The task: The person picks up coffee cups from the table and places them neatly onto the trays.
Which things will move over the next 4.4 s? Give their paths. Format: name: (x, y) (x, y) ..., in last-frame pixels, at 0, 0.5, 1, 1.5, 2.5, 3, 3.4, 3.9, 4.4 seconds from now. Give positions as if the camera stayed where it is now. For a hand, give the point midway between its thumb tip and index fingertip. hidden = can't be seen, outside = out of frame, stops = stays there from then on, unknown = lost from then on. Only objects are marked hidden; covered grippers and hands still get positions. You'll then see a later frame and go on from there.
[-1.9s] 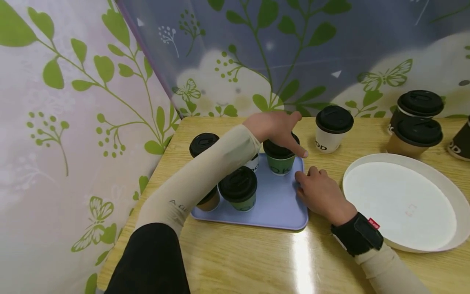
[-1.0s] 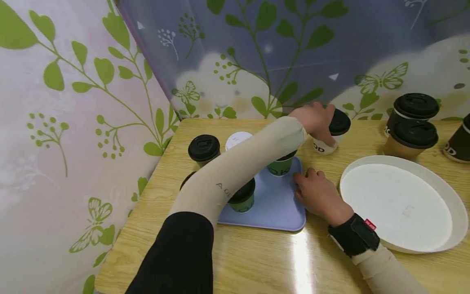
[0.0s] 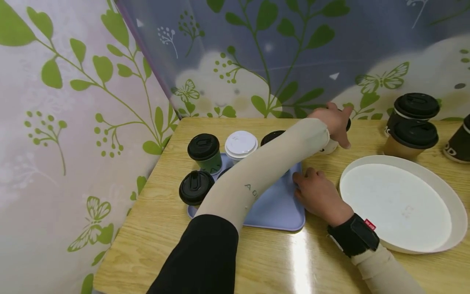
white cup with black lid: (333, 133) (333, 134) (334, 137) (340, 144) (357, 131) (339, 146) (313, 166) (296, 178) (292, 182)
left hand: (346, 127) (341, 124) (340, 127) (350, 133) (363, 128) (345, 144) (322, 161) (302, 169) (299, 173)

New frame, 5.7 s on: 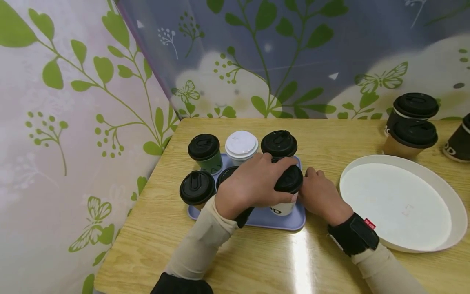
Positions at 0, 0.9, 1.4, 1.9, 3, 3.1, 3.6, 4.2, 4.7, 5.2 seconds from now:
left hand: (293, 178) (291, 174) (289, 175) (287, 176) (285, 176) (286, 176) (286, 178) stops

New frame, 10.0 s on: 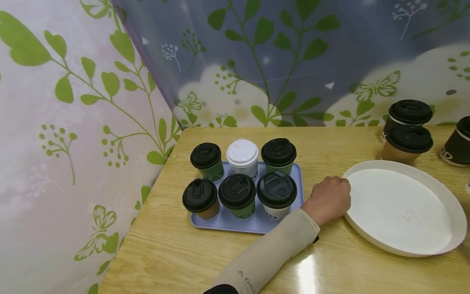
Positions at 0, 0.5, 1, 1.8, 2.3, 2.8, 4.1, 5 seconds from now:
white cup with white lid: hidden hidden hidden (418, 174) (418, 177) (422, 179) (411, 172) (403, 165)

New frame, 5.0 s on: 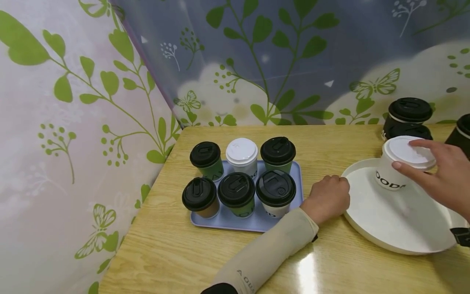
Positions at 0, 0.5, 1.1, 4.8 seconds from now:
white cup with white lid: (402, 163) (403, 161) (403, 162) (370, 165)
right hand: (396, 152) (397, 151) (412, 141) unknown

